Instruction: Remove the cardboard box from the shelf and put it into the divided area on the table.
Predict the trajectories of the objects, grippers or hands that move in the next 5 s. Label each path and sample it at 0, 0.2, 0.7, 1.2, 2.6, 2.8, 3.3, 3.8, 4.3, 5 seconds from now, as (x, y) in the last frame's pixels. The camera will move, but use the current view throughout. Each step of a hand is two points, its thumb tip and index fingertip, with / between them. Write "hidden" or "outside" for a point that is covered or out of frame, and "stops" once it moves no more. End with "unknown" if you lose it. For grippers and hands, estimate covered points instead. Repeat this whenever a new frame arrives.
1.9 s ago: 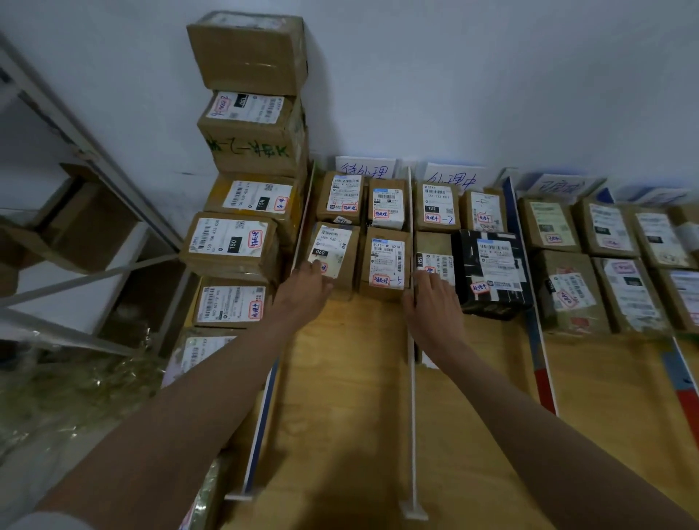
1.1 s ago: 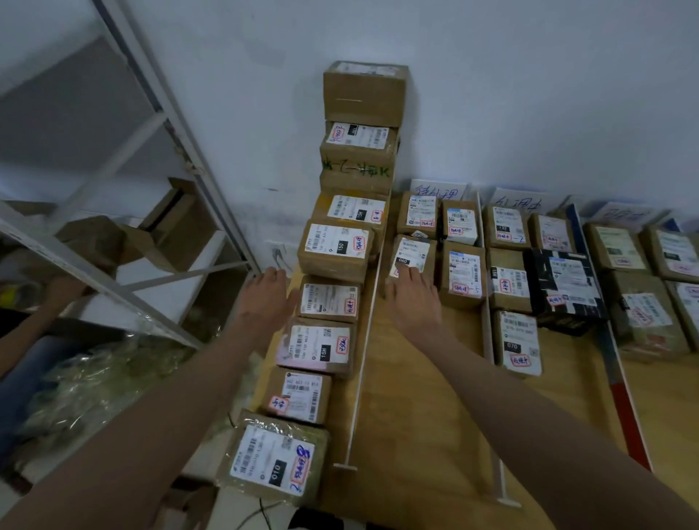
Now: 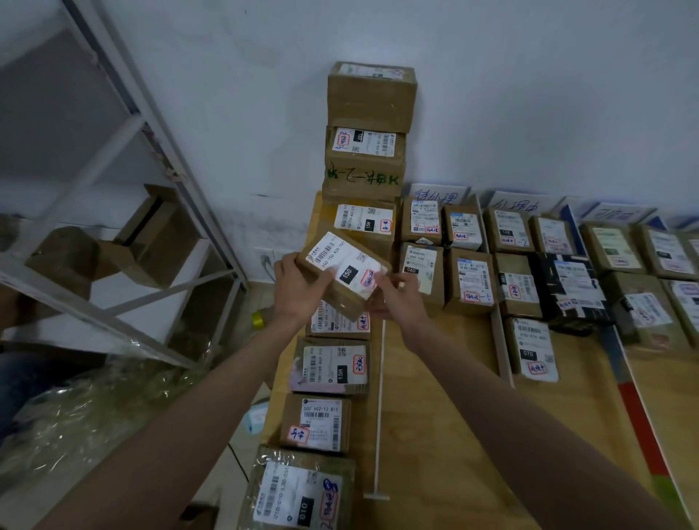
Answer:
brown cardboard box with 150 label: (344, 271) (342, 294) (366, 314) (453, 348) (474, 343) stops
small cardboard box with red sticker: (316, 424) (316, 424) (316, 424) (316, 424) (316, 424) (316, 424) (316, 424) (316, 424) (317, 424) (337, 393)
left hand: (333, 266)/(303, 255) (333, 286)/(308, 261) (351, 290)/(340, 270) (404, 340)/(389, 320) (424, 351)/(408, 335) (413, 357)/(397, 341) (308, 388)/(293, 376) (284, 417)/(273, 403) (294, 417)/(288, 417) (314, 366)/(316, 345)
right hand: (378, 274)/(388, 279) (363, 302)/(366, 310) (387, 333)/(384, 335) (475, 371)/(473, 380) (500, 354)/(512, 345) (505, 351)/(511, 340) (420, 363)/(425, 345) (348, 418)/(360, 396) (341, 419)/(346, 414) (359, 395)/(368, 393)

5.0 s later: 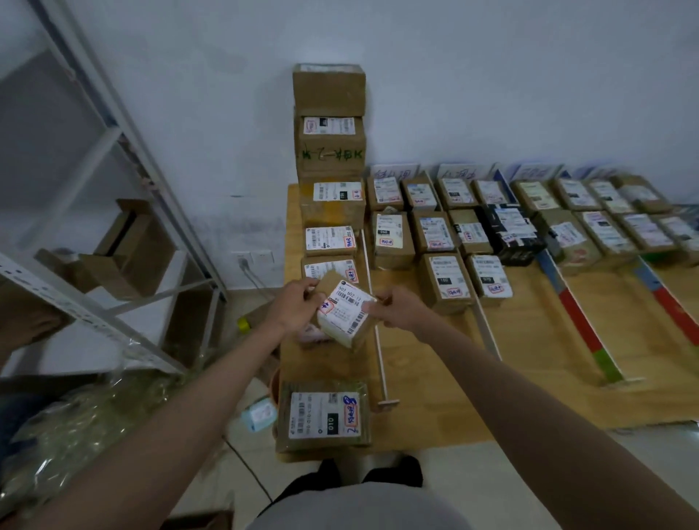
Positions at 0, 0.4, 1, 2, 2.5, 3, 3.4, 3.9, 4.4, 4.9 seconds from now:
small cardboard box with red sticker: (345, 309) (412, 297) (548, 331) (676, 313) outside outside (680, 274) stops
left hand: (323, 292)/(320, 280) (368, 268)/(364, 263) (490, 311)/(478, 291) (620, 290)/(603, 281) (666, 275)/(647, 268) (667, 272)/(644, 258) (662, 269)/(635, 255) (664, 250)/(632, 241) (593, 324)/(556, 309) (477, 376)/(445, 372)
right hand: (363, 304)/(369, 307) (428, 301)/(432, 316) (569, 339)/(565, 358) outside/(691, 329) outside outside outside/(695, 288) outside (646, 284)/(626, 271) (532, 315)/(516, 300)

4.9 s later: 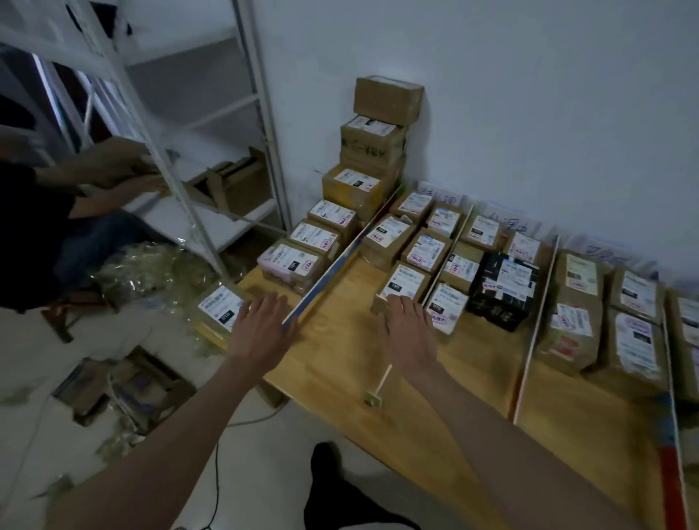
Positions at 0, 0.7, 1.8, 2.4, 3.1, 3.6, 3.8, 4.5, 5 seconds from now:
tape-wrapped cardboard box with 010 label: (222, 310) (222, 310) (219, 292) (226, 269) (305, 266) (349, 262) (353, 264) (360, 268) (359, 267)
left hand: (294, 316)/(285, 306) (216, 288)/(215, 277) (215, 289)/(219, 282) (219, 252)/(222, 259) (275, 246)/(284, 236) (307, 241)/(310, 230) (307, 245)/(310, 234) (305, 250)/(306, 241) (270, 253)/(274, 245)
right hand: (385, 312)/(390, 299) (277, 288)/(282, 279) (227, 308)/(243, 314) (235, 282)/(243, 290) (313, 280)/(320, 288) (356, 271)/(359, 283) (358, 274)/(363, 284) (364, 279)/(382, 276) (325, 270)/(330, 268)

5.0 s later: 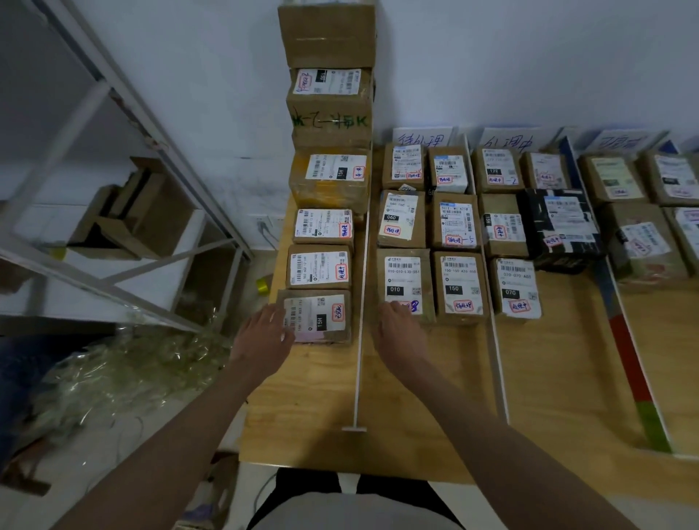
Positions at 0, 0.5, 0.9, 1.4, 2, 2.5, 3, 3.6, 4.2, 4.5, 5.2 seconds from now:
pinkish wrapped box with 15H label: (315, 316) (310, 322) (285, 349) (281, 364) (286, 339) (367, 350) (552, 431) outside outside (685, 334) (657, 319)
left hand: (290, 327)/(283, 310) (279, 345)/(280, 318) (262, 350)/(241, 344) (266, 361)/(261, 345) (268, 337)/(266, 340) (310, 316)/(309, 302) (469, 376)/(464, 333) (674, 460)/(648, 407) (669, 333)/(641, 315) (641, 314)/(620, 293) (641, 299)/(616, 273)
right hand: (379, 321)/(378, 311) (333, 342)/(331, 319) (294, 384)/(300, 363) (297, 373)/(323, 357) (290, 349)/(298, 354) (379, 363)/(381, 365) (594, 465)/(575, 467) outside outside outside outside

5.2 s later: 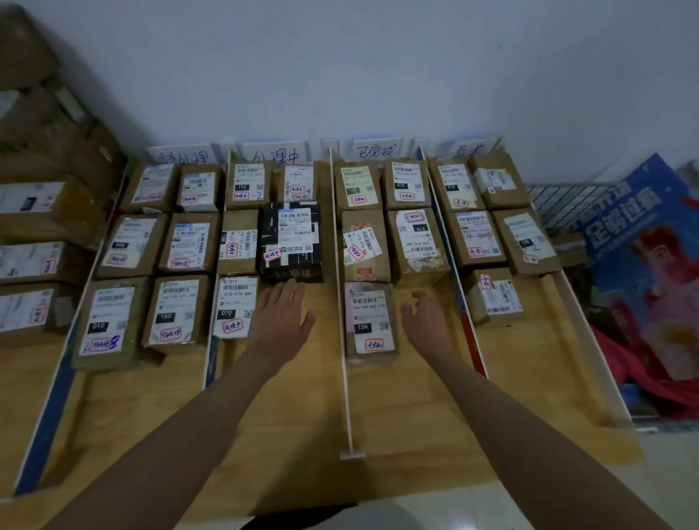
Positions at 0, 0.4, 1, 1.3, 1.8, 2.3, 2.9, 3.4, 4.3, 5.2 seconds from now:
small brown box with white barcode label: (31, 313) (31, 313) (31, 313) (31, 313) (31, 313) (31, 313) (10, 334) (14, 334) outside (211, 354)
left hand: (310, 309)/(299, 284) (282, 336)/(265, 303) (80, 427)/(60, 388) outside outside outside outside outside outside (80, 369)/(89, 326)
right hand: (405, 304)/(415, 294) (384, 318)/(390, 291) (220, 374)/(226, 333) (73, 389)/(87, 346) outside (10, 327)/(19, 304) (1, 364)/(7, 352) (6, 346)/(35, 346) outside (208, 379)/(229, 381)

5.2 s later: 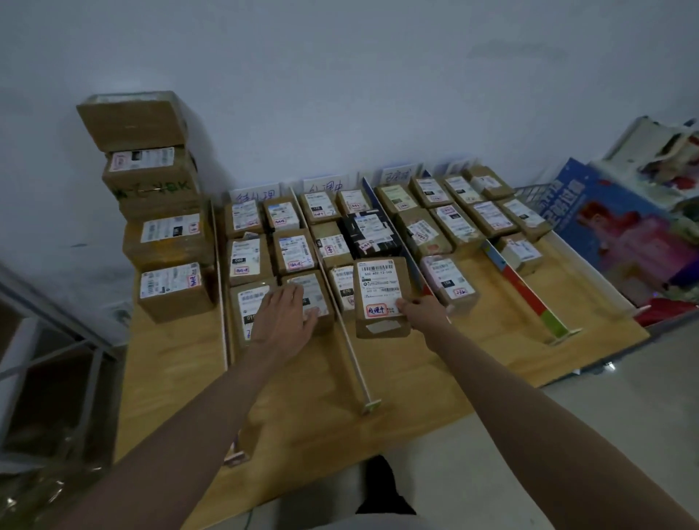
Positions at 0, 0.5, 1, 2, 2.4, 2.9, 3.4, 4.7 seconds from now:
small brown box with white barcode label: (381, 295) (410, 283) (392, 280) stops
small brown box with white barcode label: (175, 288) (175, 288) (175, 288) (175, 288) (175, 288) (175, 288) (176, 285) (164, 297)
left hand: (315, 307)/(300, 285) (363, 289)/(344, 277) (352, 288)/(334, 277) (287, 277)/(265, 267) (184, 292)/(157, 278) (124, 292)/(104, 282) (152, 302)/(144, 295) (113, 312)/(104, 299)
right hand: (398, 301)/(403, 307) (425, 285)/(428, 294) (406, 282)/(408, 291) (354, 238)/(351, 221) (270, 250)/(271, 234) (204, 268)/(210, 255) (196, 290)/(189, 270) (158, 299)/(168, 304)

